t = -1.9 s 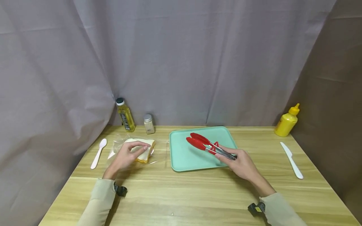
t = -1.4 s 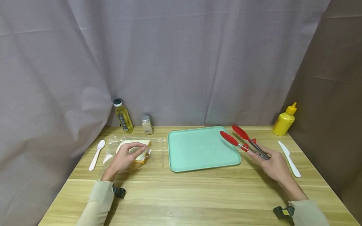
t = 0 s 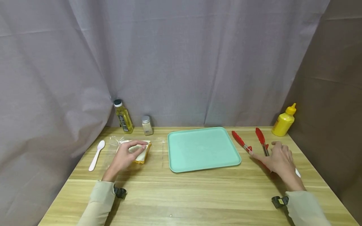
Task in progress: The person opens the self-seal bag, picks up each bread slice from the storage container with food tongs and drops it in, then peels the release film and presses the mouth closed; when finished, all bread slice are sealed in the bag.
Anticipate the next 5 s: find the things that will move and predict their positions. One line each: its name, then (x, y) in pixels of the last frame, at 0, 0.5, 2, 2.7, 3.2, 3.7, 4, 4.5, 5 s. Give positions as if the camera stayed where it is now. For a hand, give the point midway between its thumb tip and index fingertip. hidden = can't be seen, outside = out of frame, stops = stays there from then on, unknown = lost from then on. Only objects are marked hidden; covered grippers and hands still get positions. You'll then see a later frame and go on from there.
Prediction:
left hand: (153, 145) (162, 134) (169, 143) stops
right hand: (266, 148) (214, 134) (171, 144) stops

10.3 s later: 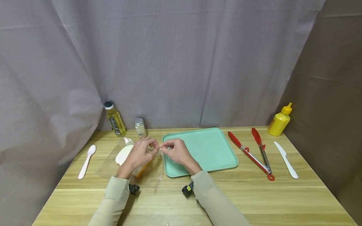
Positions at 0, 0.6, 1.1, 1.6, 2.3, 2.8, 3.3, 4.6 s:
thin clear release film strip: hidden hidden hidden hidden hidden hidden (162, 146) (177, 165)
right hand: (167, 147) (167, 148) (167, 147) (170, 143) (167, 145) (166, 146) (172, 144) (195, 160)

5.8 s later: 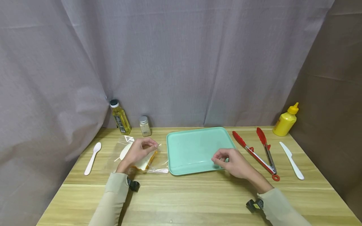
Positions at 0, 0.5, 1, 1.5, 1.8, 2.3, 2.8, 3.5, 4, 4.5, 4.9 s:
clear bag with bread slices: (139, 156) (138, 156) (138, 155) (139, 153) (139, 153) (136, 149) (156, 140) (184, 146) (206, 133) (212, 143) (206, 142)
thin clear release film strip: (193, 163) (205, 171) (212, 180) (197, 180) hidden hidden hidden (211, 190) stops
left hand: (164, 146) (164, 144) (164, 141) (166, 138) (164, 138) (156, 127) (155, 116) (174, 111) (179, 114) (184, 116) (180, 115)
right hand: (218, 160) (231, 178) (238, 177) (209, 182) (193, 178) (177, 171) (186, 136) (214, 125) (235, 118) (246, 114) (242, 116)

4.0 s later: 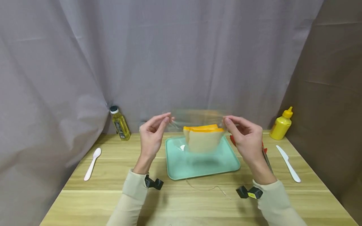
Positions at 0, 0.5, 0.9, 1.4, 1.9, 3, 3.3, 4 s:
clear bag with bread slices: (203, 136) (209, 145) (203, 145) (202, 147) (203, 149) (201, 152) stops
left hand: (177, 118) (182, 120) (178, 118) (176, 116) (176, 120) (174, 126) (173, 126) (175, 123)
right hand: (230, 121) (240, 117) (236, 119) (237, 118) (239, 122) (242, 128) (240, 131) (238, 128)

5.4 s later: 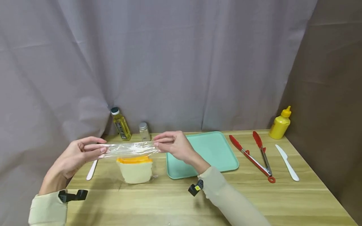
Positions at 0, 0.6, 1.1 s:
clear bag with bread slices: (135, 166) (142, 164) (139, 173)
left hand: (114, 146) (130, 147) (132, 147)

